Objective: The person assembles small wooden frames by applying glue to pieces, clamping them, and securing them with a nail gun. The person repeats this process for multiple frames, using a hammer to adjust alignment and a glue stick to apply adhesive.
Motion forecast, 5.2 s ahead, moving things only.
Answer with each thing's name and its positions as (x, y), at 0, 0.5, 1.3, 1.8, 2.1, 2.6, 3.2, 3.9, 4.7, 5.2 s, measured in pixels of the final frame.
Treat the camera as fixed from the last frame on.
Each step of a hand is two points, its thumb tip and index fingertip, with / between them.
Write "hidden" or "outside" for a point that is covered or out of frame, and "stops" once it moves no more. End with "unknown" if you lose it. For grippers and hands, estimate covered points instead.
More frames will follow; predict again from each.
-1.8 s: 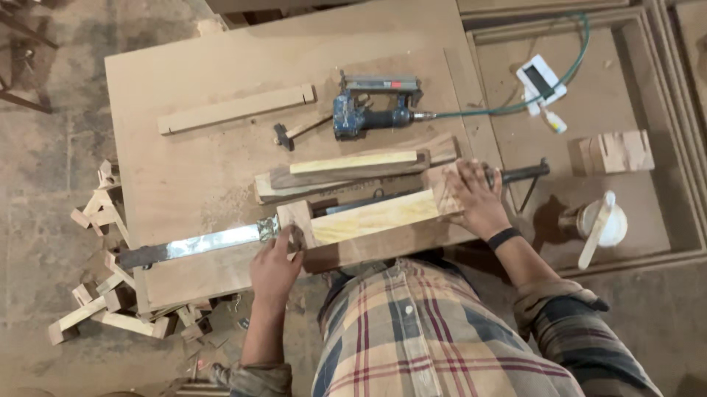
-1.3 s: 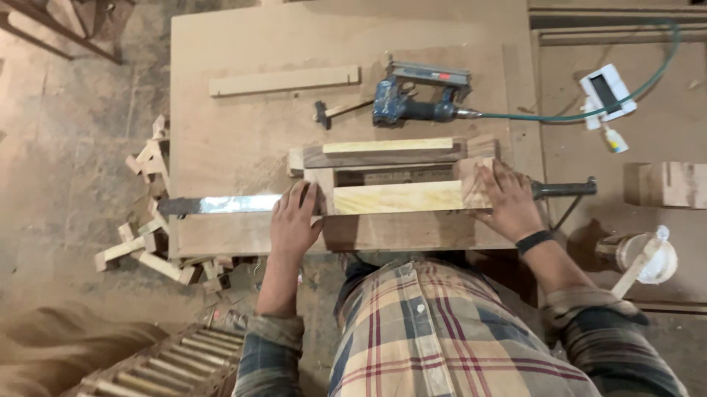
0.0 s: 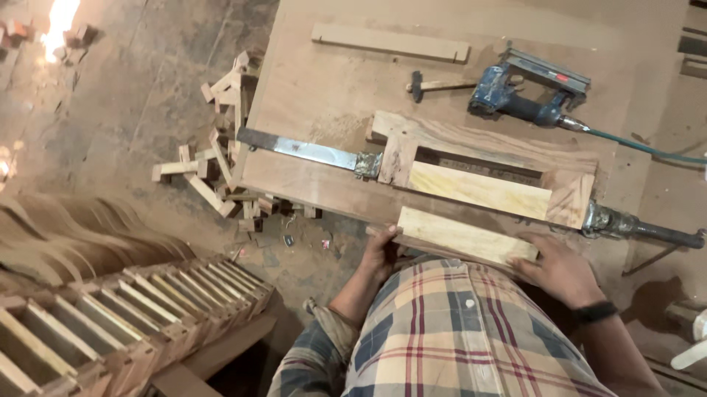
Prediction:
dark wooden strip with pale board: (466, 239) (464, 224) (474, 220) (480, 221) (491, 225) hidden hidden hidden hidden hidden
long metal bar clamp: (368, 164) (368, 164) (368, 164) (368, 164) (368, 164) (404, 161) (390, 162) (418, 141) (360, 171) (353, 184)
left hand: (394, 228)/(402, 223) (398, 200)/(406, 200) (406, 205)/(408, 200) (438, 221)/(432, 220) (477, 219)/(494, 178) (469, 221)/(492, 172) (472, 223)/(489, 169) (476, 225)/(491, 175) (478, 220)/(490, 180) (485, 232)/(497, 197)
right hand: (514, 260)/(523, 236) (518, 263)/(529, 248) (522, 240)/(543, 230) (521, 235)/(539, 239) (525, 239)/(545, 242) (659, 281)/(672, 282) (691, 186)/(672, 194) outside (668, 283)/(657, 286) outside

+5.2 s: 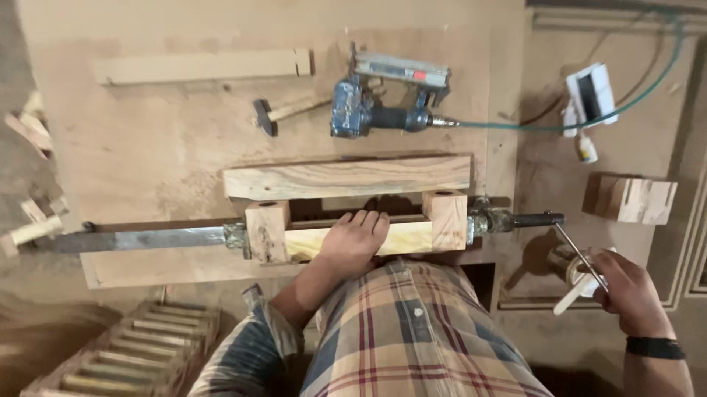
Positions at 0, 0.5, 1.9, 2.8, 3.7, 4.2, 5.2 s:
wooden frame with yellow rail and two end blocks: (358, 239) (363, 245) (396, 174) (379, 154) (366, 171) (369, 179) (374, 212)
small hammer with wooden handle: (289, 110) (289, 110) (189, 93) (276, 293) (309, 324) (318, 258) (523, 340)
left hand: (381, 259)/(383, 219) (374, 252)/(381, 224) (402, 211)/(402, 175) (385, 201)/(403, 171) (398, 208)/(391, 182) (388, 217)/(379, 194) (310, 248)/(305, 215)
right hand: (599, 256)/(586, 267) (543, 251)/(550, 231) (237, 79)/(238, 73) (340, 238)/(311, 241) (389, 244)/(343, 258) (383, 221)/(357, 207) (488, 303)/(497, 295)

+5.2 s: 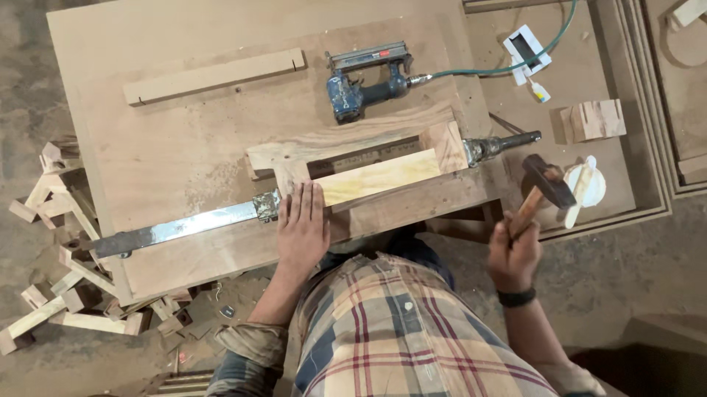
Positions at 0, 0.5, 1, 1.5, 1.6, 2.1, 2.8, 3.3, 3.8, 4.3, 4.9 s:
wooden frame with yellow rail and two end blocks: (376, 178) (375, 176) (366, 176) (371, 171) (372, 170) (376, 177) (376, 174) (376, 174) (376, 173) (376, 173) (357, 178)
small hammer with wooden handle: (534, 201) (457, 160) (322, 122) (312, 118) stops
blue pneumatic nail gun: (367, 86) (367, 86) (367, 86) (356, 79) (353, 78) (512, 120) (490, 149) (487, 143) (484, 137) (486, 129) (375, 150)
left hand: (326, 220)/(315, 185) (331, 223)/(313, 185) (340, 208)/(301, 168) (333, 201)/(296, 164) (331, 200)/(295, 163) (332, 198)/(300, 167) (336, 204)/(300, 165) (339, 206)/(301, 166) (337, 206)/(301, 166) (337, 203)/(301, 165) (317, 210)/(262, 175)
right hand: (500, 223)/(505, 215) (465, 197)/(474, 193) (379, 141)/(365, 119) (365, 104)/(344, 52) (361, 102)/(336, 47) (528, 137)/(517, 116) (500, 160)/(497, 141) (496, 152)/(492, 134) (492, 145)/(495, 129) (493, 140)/(501, 124) (380, 169)/(391, 149)

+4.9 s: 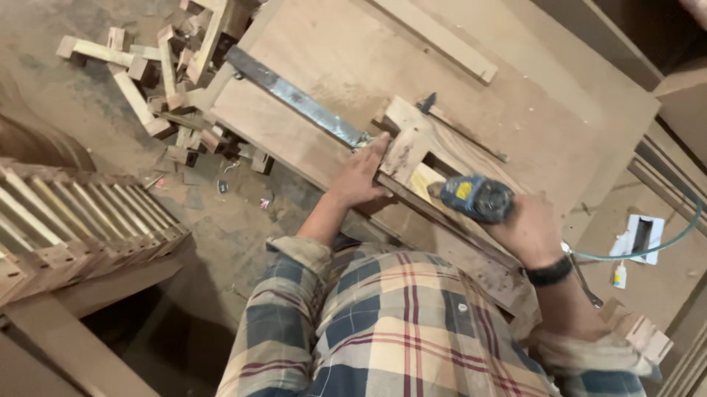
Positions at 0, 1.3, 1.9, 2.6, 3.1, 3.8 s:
wooden frame with yellow rail and two end blocks: (447, 204) (443, 197) (462, 205) (446, 209) (436, 209) (436, 213)
long metal bar clamp: (362, 142) (362, 142) (362, 142) (371, 155) (359, 148) (356, 149)
blue pneumatic nail gun: (482, 200) (461, 161) (502, 125) (518, 122) stops
left hand: (393, 194)/(388, 132) (392, 192)/(388, 132) (391, 188)/(387, 130) (457, 239)/(468, 202) (480, 260)/(480, 229) (477, 262)/(481, 232)
right hand: (475, 216)/(497, 211) (446, 180)/(474, 174) (497, 138)/(513, 125) (583, 306)/(600, 313) (587, 236)/(566, 242) (591, 285)/(569, 282)

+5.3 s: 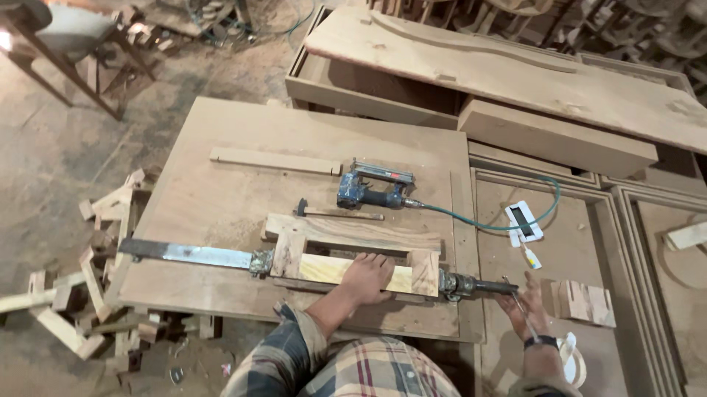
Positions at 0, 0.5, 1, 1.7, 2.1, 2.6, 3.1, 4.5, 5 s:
wooden frame with yellow rail and two end blocks: (356, 272) (355, 276) (412, 239) (164, 265) (137, 318) (26, 217) hidden hidden hidden
dark wooden strip with pale board: (329, 290) (329, 290) (422, 286) (357, 285) (345, 284) (354, 293) (345, 304) (335, 304) (328, 311)
left hand: (391, 297)/(389, 265) (379, 296)/(369, 264) (395, 283)/(394, 244) (125, 248)/(159, 253) (69, 316)/(100, 297) (97, 234)/(114, 229) (303, 391)/(302, 396) outside (323, 339)/(316, 313)
right hand: (543, 268)/(513, 268) (533, 319)/(521, 313) (413, 275)/(404, 251) (365, 314)/(387, 272) (351, 294)/(352, 271) (361, 312)/(368, 283) (363, 319)/(366, 292) unknown

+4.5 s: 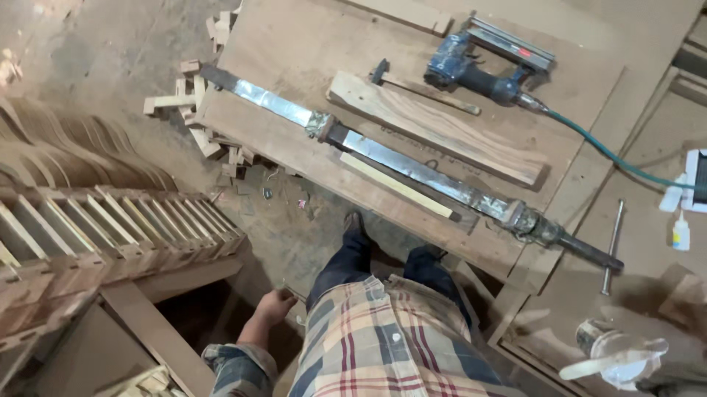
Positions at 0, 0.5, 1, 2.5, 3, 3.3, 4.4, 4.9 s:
dark wooden strip with pale board: (398, 187) (383, 192) (384, 204) (435, 111) stops
pair of slotted wooden blocks: (689, 303) outside outside (370, 204) (389, 201) (392, 198) (407, 207) (393, 202)
flat wooden glue stick: (610, 361) (610, 361) (610, 361) (610, 361) (610, 361) (610, 361) (609, 389) (600, 383)
left hand: (304, 294)/(299, 293) (364, 217)/(364, 191) (366, 208)/(379, 200) (372, 230)/(361, 188) (378, 233)/(371, 169) (386, 221)/(387, 172) (392, 232)/(417, 206) (375, 225)/(384, 176)

